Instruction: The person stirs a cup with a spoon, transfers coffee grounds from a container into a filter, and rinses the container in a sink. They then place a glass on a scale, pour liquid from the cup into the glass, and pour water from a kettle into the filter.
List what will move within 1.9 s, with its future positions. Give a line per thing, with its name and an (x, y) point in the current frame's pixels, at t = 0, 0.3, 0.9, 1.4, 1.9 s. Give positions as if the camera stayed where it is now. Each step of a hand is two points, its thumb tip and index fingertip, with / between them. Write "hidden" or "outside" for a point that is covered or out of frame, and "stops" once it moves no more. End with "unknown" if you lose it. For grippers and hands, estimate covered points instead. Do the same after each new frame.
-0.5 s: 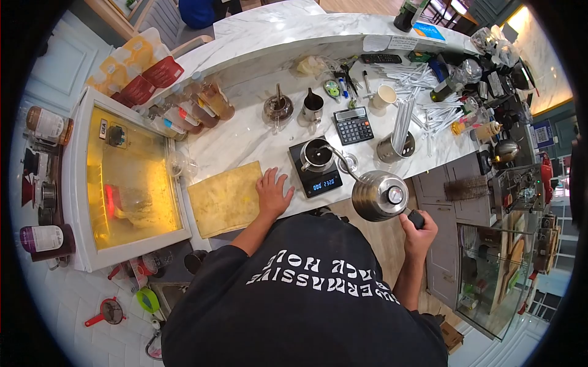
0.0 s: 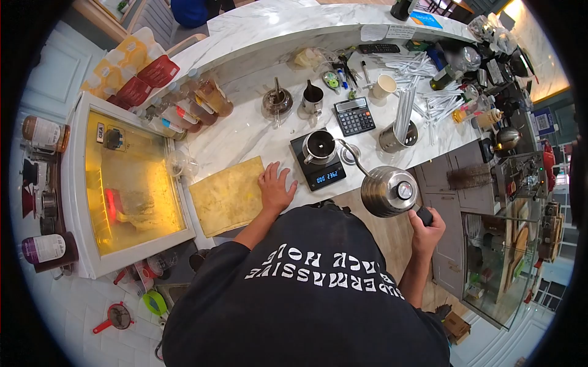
right hand: (410, 209)/(420, 219) (407, 211)/(418, 222) (407, 203)/(417, 213) (399, 203)/(409, 213) (409, 207)/(418, 217)

